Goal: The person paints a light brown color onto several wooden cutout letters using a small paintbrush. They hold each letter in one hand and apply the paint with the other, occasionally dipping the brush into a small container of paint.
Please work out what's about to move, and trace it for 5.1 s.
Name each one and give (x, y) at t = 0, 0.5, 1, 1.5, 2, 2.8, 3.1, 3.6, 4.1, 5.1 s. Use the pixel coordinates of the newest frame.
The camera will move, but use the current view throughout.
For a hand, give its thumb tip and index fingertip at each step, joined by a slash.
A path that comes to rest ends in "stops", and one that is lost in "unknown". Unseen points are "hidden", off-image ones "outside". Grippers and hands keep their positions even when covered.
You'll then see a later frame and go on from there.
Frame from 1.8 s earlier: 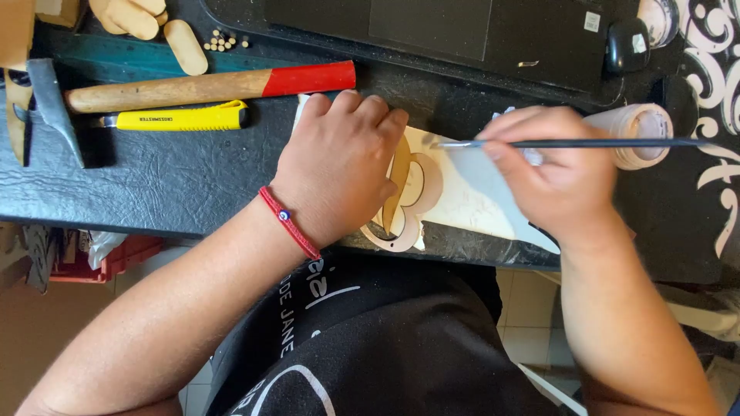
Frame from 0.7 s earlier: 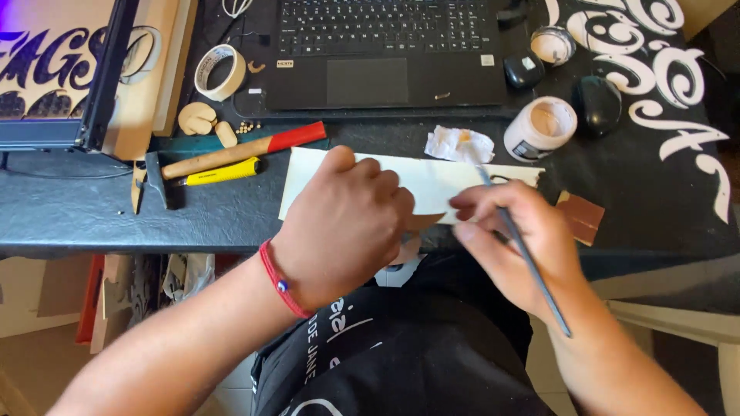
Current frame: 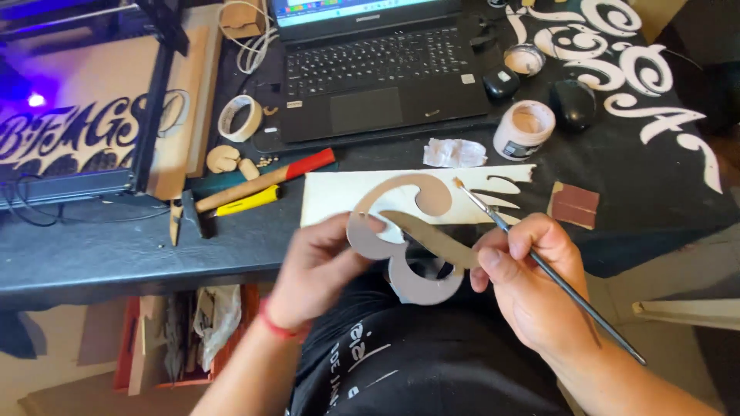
wooden cutout letter B: (414, 235) (407, 233) (401, 223) (402, 191) (386, 97) (357, 102) (361, 99) (373, 103) (366, 101) (356, 107)
black-handled paintbrush: (546, 268) (531, 278) (515, 252) (506, 218) (639, 104) (590, 99) (592, 100) (618, 97) (479, 113) (454, 121)
left hand: (372, 248)/(383, 229) (371, 240)/(380, 223) (353, 237)/(372, 216) (362, 197)/(377, 190) (354, 112)/(370, 92) (324, 114)/(336, 92) (326, 108)/(342, 92) (338, 109)/(352, 99) (331, 99)/(356, 100) (321, 102)/(347, 104)
right hand: (487, 256)/(517, 257) (478, 261)/(505, 266) (468, 244)/(494, 245) (461, 213)/(486, 218) (641, 95)/(622, 95) (551, 100)/(559, 96) (552, 102)/(560, 104) (626, 84)/(629, 86) (459, 118)/(468, 110) (429, 127)/(433, 120)

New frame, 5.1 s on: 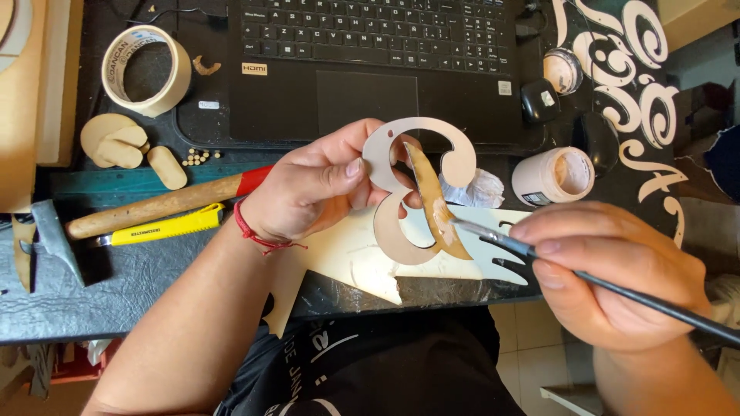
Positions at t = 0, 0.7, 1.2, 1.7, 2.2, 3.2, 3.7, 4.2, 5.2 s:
wooden cutout letter B: (421, 191) (417, 194) (418, 198) (418, 195) (415, 203) (418, 211) (417, 212) (420, 197) (424, 184)
black-handled paintbrush: (595, 281) (588, 278) (586, 265) (586, 294) (582, 290) (566, 335) (556, 353) (546, 344) (530, 348)
left hand: (361, 170)/(396, 168) (361, 169)/(405, 165) (365, 172)/(403, 167) (364, 166)/(390, 167) (363, 170)/(390, 179) (371, 177)/(401, 179) (371, 177)/(405, 183) (367, 169)/(394, 167) (375, 170)/(407, 159)
right hand: (538, 260)/(545, 249) (533, 265)/(536, 253) (532, 252)/(536, 241) (538, 283)/(541, 270) (535, 276)/(536, 268) (506, 318)/(507, 301) (498, 342)/(491, 318) (526, 340)/(532, 314) (499, 320)/(512, 311)

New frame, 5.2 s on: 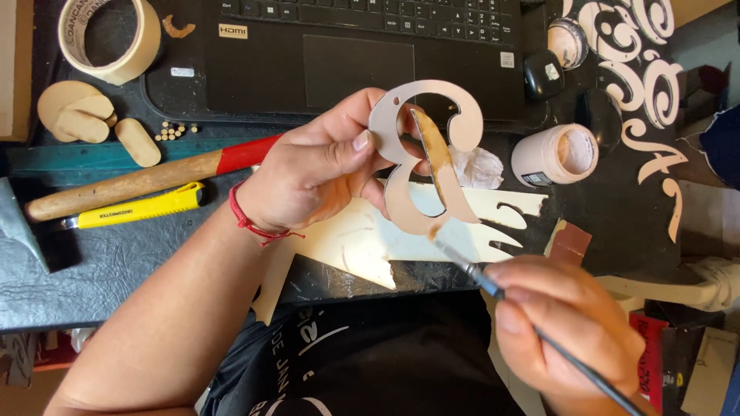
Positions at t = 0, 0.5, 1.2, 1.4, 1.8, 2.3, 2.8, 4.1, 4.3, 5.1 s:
wooden cutout letter B: (425, 157) (424, 153) (425, 154) (426, 149) (426, 152) (427, 152) (427, 152) (435, 177) (431, 176) (437, 183)
black-handled paintbrush: (539, 333) (520, 326) (546, 318) (512, 319) (514, 325) (494, 328) (503, 326) (622, 284) (605, 287) (607, 293)
left hand: (372, 141)/(406, 129) (369, 140)/(404, 122) (372, 143)/(407, 128) (379, 143)/(407, 128) (378, 143)/(405, 134) (377, 142)/(411, 124) (380, 143)/(408, 130) (380, 153)/(403, 153) (381, 152)/(404, 153) (388, 159)/(415, 157)
right hand: (505, 304)/(519, 294) (498, 316)/(519, 307) (520, 296)/(539, 291) (482, 293)/(493, 281) (481, 297)/(492, 285) (469, 309)/(485, 296) (468, 297)/(479, 283) (590, 272)/(597, 252) (533, 252)/(536, 243) (557, 275)/(556, 247)

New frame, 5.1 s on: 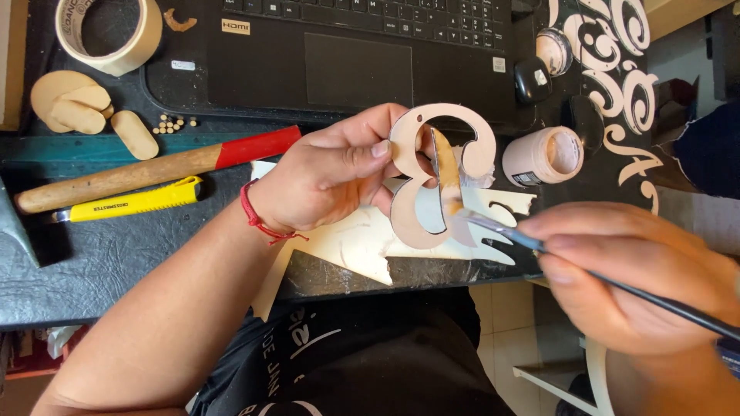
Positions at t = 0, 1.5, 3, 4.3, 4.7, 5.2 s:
wooden cutout letter B: (441, 176) (440, 194) (439, 203) (373, 237) (367, 236) (358, 234)
black-handled paintbrush: (601, 277) (608, 283) (585, 303) (538, 279) (496, 242) (466, 197)
left hand: (394, 152)/(419, 151) (389, 157)/(417, 161) (389, 166)/(421, 166) (320, 185)/(310, 189) (331, 288)/(321, 218) (337, 273)/(326, 215)
right hand: (554, 263)/(553, 235) (551, 265)/(553, 255) (537, 303)/(534, 283) (509, 277)/(512, 268) (452, 237)/(456, 232) (405, 217)/(413, 209)

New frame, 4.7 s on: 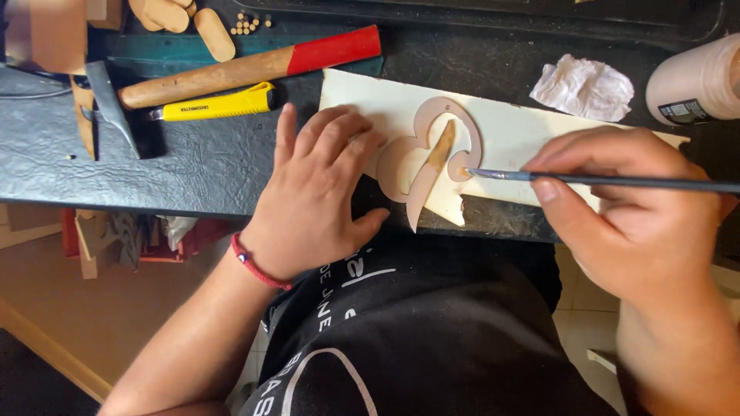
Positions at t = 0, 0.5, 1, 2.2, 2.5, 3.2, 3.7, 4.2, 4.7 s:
wooden cutout letter B: (430, 162) (420, 159) (418, 157) (413, 157) stops
black-handled paintbrush: (607, 180) (574, 118) (542, 221) (558, 167) (556, 196) (543, 221) (568, 151) (557, 185) (569, 152)
left hand: (384, 218)/(380, 137) (392, 202)/(386, 134) (387, 201)/(385, 130) stops
right hand: (541, 170)/(548, 164) (481, 143)/(494, 131) (466, 181)/(473, 187) (474, 151)/(482, 157) (462, 183)/(480, 188) (470, 213)/(491, 210) (492, 156)/(514, 157) (492, 156)/(503, 166) (480, 146)/(497, 152)

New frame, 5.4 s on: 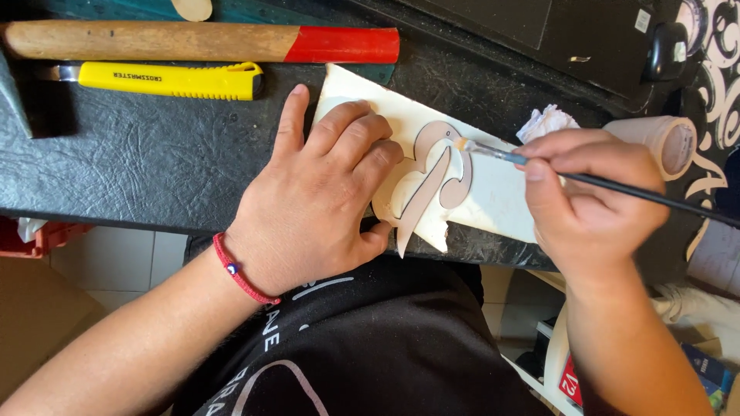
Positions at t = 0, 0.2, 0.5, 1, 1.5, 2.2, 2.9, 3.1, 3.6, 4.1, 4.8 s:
wooden cutout letter B: (422, 185) (424, 185) (423, 185) (423, 185) (422, 185) (421, 185) (423, 183) (423, 179) (434, 185) stops
black-handled paintbrush: (601, 183) (581, 241) (589, 259) (579, 277) (564, 263) (572, 245) (659, 210) (675, 286) (634, 340) (581, 336) (573, 320)
left hand: (390, 228)/(394, 153) (391, 227)/(397, 153) (390, 228)/(396, 153) (391, 226)/(397, 150) (390, 227)/(396, 151) (391, 226)/(395, 152) (394, 224)/(393, 151) (404, 242)/(392, 152) (377, 226)/(376, 230) (412, 262)/(394, 270) (415, 243)/(442, 184)
right hand: (532, 157)/(556, 167) (497, 198)/(507, 211) (512, 215)/(524, 223) (509, 221)/(523, 229) (493, 209)/(505, 222) (490, 204)/(507, 213) (660, 220)/(684, 208) (671, 301)/(698, 304) (612, 350)/(615, 339) (564, 364)/(562, 348) (552, 338)/(583, 321)

